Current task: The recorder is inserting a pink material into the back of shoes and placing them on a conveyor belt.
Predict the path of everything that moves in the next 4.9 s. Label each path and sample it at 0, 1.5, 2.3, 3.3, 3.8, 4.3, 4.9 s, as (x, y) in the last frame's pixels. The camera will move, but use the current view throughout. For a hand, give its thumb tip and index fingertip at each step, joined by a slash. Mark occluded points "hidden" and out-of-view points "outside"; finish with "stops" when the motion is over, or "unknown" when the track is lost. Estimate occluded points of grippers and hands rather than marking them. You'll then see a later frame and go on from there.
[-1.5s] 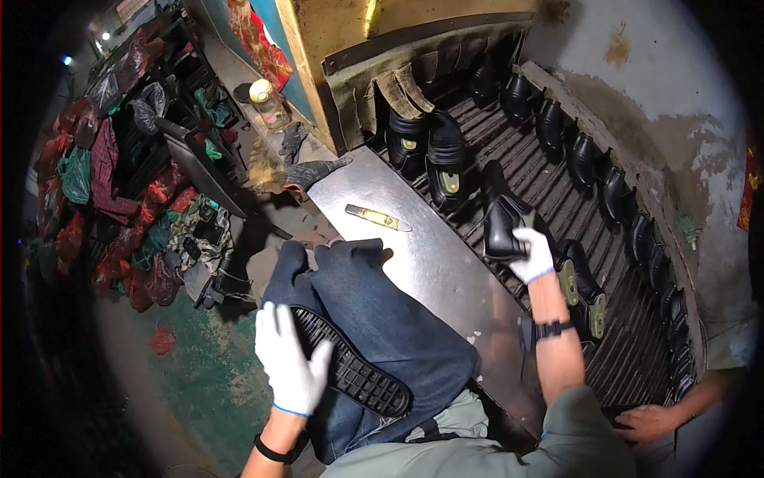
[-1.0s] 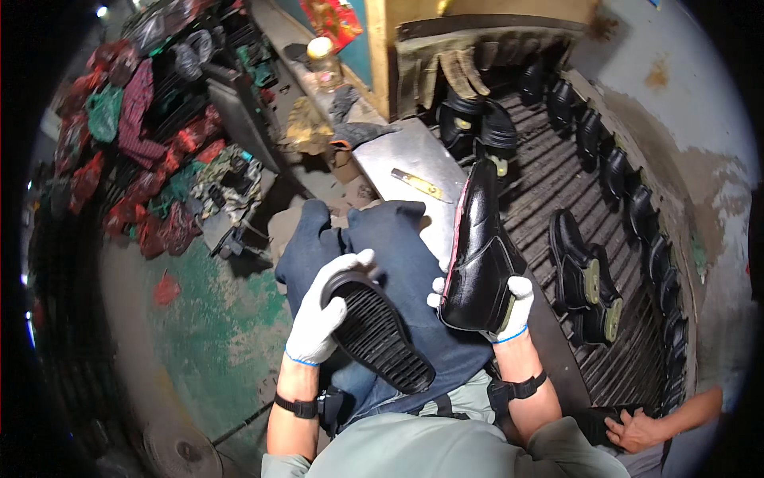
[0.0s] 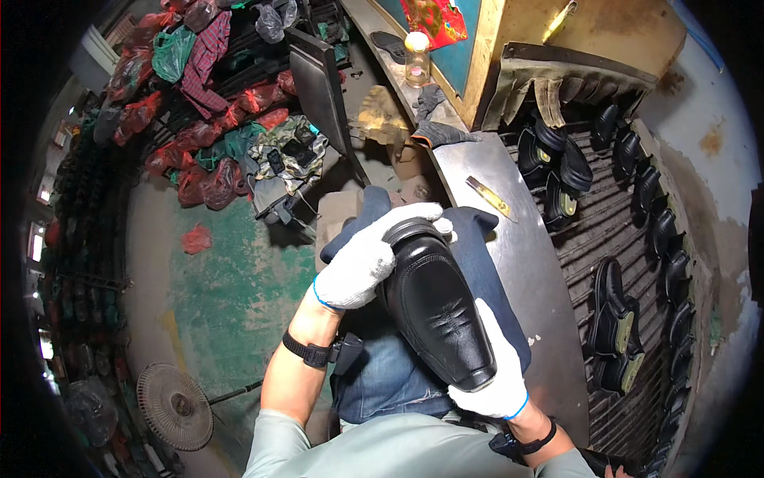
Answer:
black leather shoe on a last: (439, 308) (427, 289) (414, 263) (389, 267) (408, 264) (475, 297) (389, 341)
black rubber sole: (403, 239) (428, 344) (416, 284) (433, 269) (447, 269) (444, 286) (374, 296)
left hand: (391, 255)/(436, 208) (448, 396)/(465, 373) (417, 306)/(391, 273) (413, 331)/(340, 275) (414, 333)/(376, 292) (443, 255)/(434, 225) (374, 320)/(363, 278)
right hand: (448, 386)/(477, 308) (451, 385)/(427, 359) (437, 307)/(437, 271) (438, 336)/(436, 292) (471, 305)/(469, 265) (507, 323)/(492, 318) (403, 413)/(397, 316)

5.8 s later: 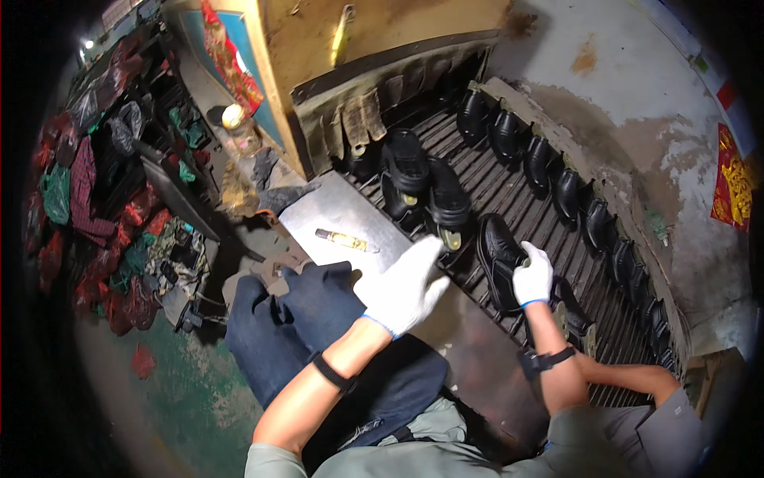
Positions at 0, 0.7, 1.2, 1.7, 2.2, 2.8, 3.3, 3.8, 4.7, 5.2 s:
black leather shoe on a last: (503, 257) (513, 276) stops
black rubber sole: (485, 263) hidden hidden (490, 292) stops
black leather shoe on a last: (449, 231) (461, 225) (439, 285) (314, 362) (305, 381) (289, 372) (321, 395) (316, 351) (281, 331) (256, 386)
black rubber sole: (446, 191) (320, 352) (320, 391) (249, 356) (230, 335) (216, 336) (310, 369) (343, 399) (302, 365) (287, 433)
left hand: (443, 283)/(437, 242) (362, 424)/(357, 404) (281, 351)/(286, 319) (200, 339)/(231, 292) (205, 366)/(239, 293) (215, 382)/(237, 297) (373, 436)/(384, 418) (378, 423)/(382, 399) (293, 373)/(272, 369) (322, 443)/(247, 398)
right hand: (525, 269)/(526, 243) (467, 234)/(461, 224) (467, 322)/(429, 287) (359, 432)/(352, 341) (354, 437)/(344, 361) (334, 419)/(321, 356) (313, 337)/(290, 302) (376, 441)/(345, 430) (331, 361)/(324, 328) (329, 407)/(308, 388)

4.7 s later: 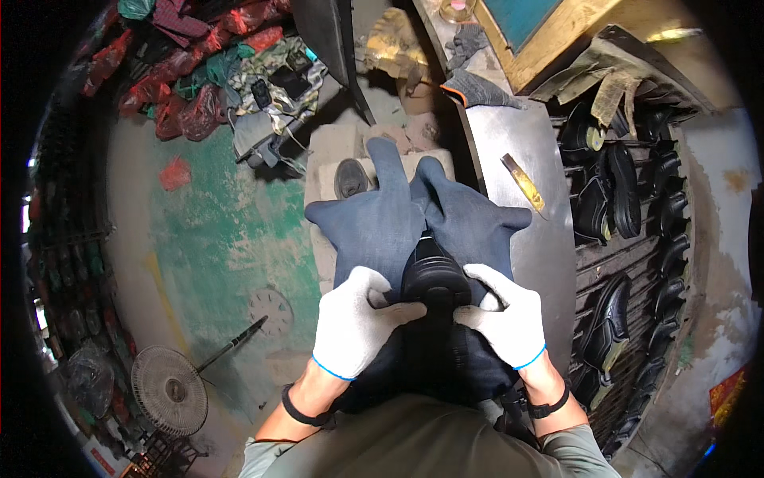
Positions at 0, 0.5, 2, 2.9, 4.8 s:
black leather shoe on a last: (432, 261) (428, 358) (401, 380) (618, 292) (609, 347)
black rubber sole: (434, 313) (415, 405) (395, 338) hidden (597, 380)
black leather shoe on a last: (591, 206) (591, 206) (591, 206) hidden (457, 388)
black rubber sole: (623, 191) (623, 191) (623, 191) (640, 230) (420, 318)
left hand: (408, 309)/(383, 292) (456, 442)/(385, 366) (367, 345)/(363, 321) (602, 275)/(623, 257) (405, 395)/(461, 270)
right hand: (461, 318)/(471, 276) (457, 387)/(465, 371) (411, 414)/(411, 359) (579, 298)/(608, 279) (446, 419)/(491, 357)

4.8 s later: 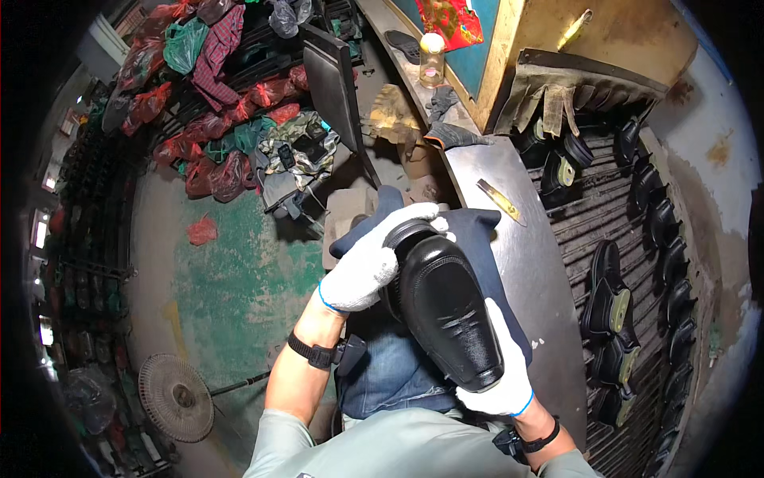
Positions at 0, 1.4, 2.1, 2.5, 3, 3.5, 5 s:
black leather shoe on a last: (451, 313) (462, 310) (453, 297) (463, 298) (432, 275) (430, 286) (416, 286)
black rubber sole: (408, 241) (427, 225) (433, 212) (456, 266) (440, 312) (414, 317) (406, 341)
left hand: (393, 263)/(434, 208) (422, 214)/(453, 198) (421, 244)/(461, 201) (458, 317)/(495, 213) (437, 382)/(466, 366) (424, 366)/(414, 333) (462, 364)/(373, 277)
right hand: (456, 385)/(486, 306) (467, 385)/(496, 303) (457, 366)/(487, 291) (442, 332)/(473, 254) (464, 286)/(448, 276) (468, 364)/(439, 331) (463, 336)/(453, 303)

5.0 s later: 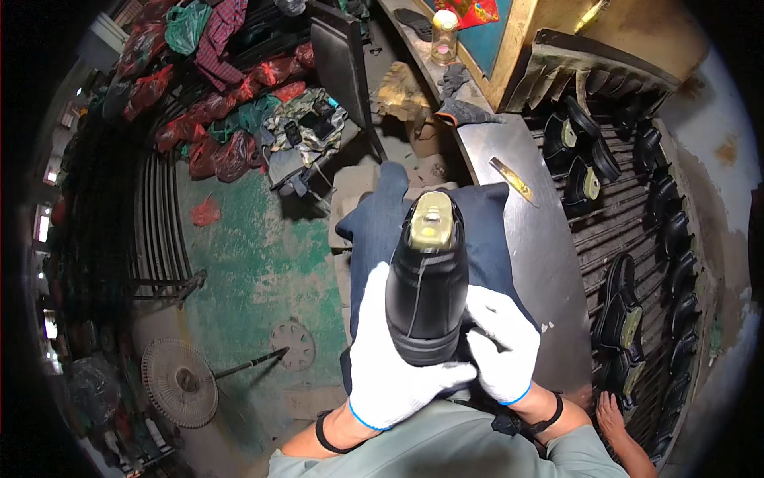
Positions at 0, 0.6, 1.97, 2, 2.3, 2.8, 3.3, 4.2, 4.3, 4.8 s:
black leather shoe on a last: (427, 277) (471, 305) (467, 319) (472, 320) (532, 327) (621, 245) (618, 280) stops
black rubber sole: (423, 348) (427, 306) (441, 258) (447, 257) (509, 257) (599, 245) (600, 257) (600, 286) stops
black leather shoe on a last: (581, 186) (581, 186) (581, 186) (581, 186) (581, 186) (581, 186) (592, 200) (567, 262) (565, 266) (484, 285)
black rubber sole: (603, 159) (603, 159) (603, 159) (603, 159) (603, 159) (603, 159) (559, 264) (462, 305) (468, 248) (449, 196)
left hand: (473, 363)/(386, 272) (409, 259)/(400, 228) (465, 289)/(446, 235) (469, 286)/(451, 238) (526, 268)/(521, 232) (600, 237)/(613, 199) (497, 369)/(506, 355) (436, 235)/(458, 219) (463, 205)/(471, 165) (416, 216)/(468, 176)
right hand: (474, 332)/(466, 299) (509, 309)/(473, 291) (462, 397)/(486, 302) (467, 393)/(489, 306) (531, 375)/(536, 301) (602, 268)/(624, 243) (568, 207)/(580, 196) (513, 340)/(555, 267) (509, 353)/(560, 270) (463, 365)/(509, 289)

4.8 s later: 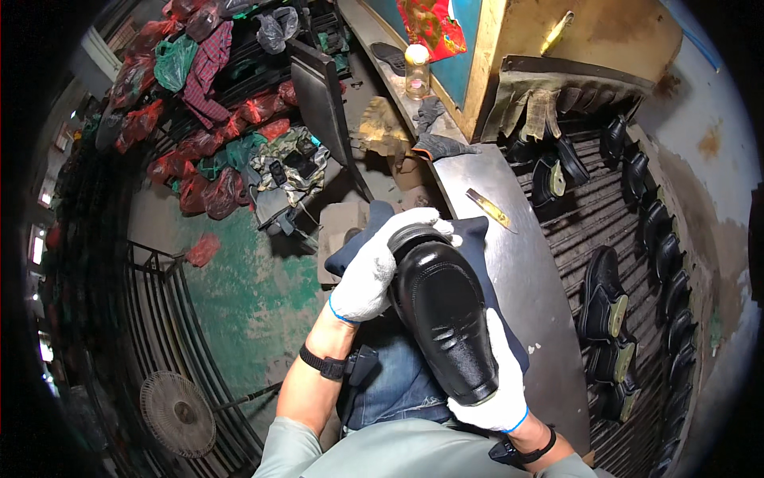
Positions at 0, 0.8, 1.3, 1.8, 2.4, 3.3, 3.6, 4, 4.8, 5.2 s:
black leather shoe on a last: (446, 320) (433, 307) (443, 297) (429, 291) (405, 273) (405, 235) (394, 275) (458, 319) (405, 351) (399, 376)
black rubber sole: (412, 239) (399, 237) (433, 260) (453, 339) (434, 338) (413, 291) (388, 348) (414, 299) (372, 307) (390, 330)
left hand: (384, 259)/(437, 213) (401, 294)/(424, 220) (438, 377)/(477, 357) (435, 379)/(462, 367) (423, 368)/(430, 333) (428, 313)/(406, 287) (444, 354)/(358, 282) (464, 394)/(470, 341) (391, 354)/(368, 287) (353, 319)/(356, 315)
right hand: (447, 392)/(486, 317) (433, 378)/(466, 302) (453, 341)/(450, 251) (469, 358)/(451, 324) (473, 389)/(444, 345) (430, 312)/(441, 267) (441, 361)/(434, 328) (501, 324)/(456, 313) (396, 386)/(401, 286) (415, 422)/(403, 354)

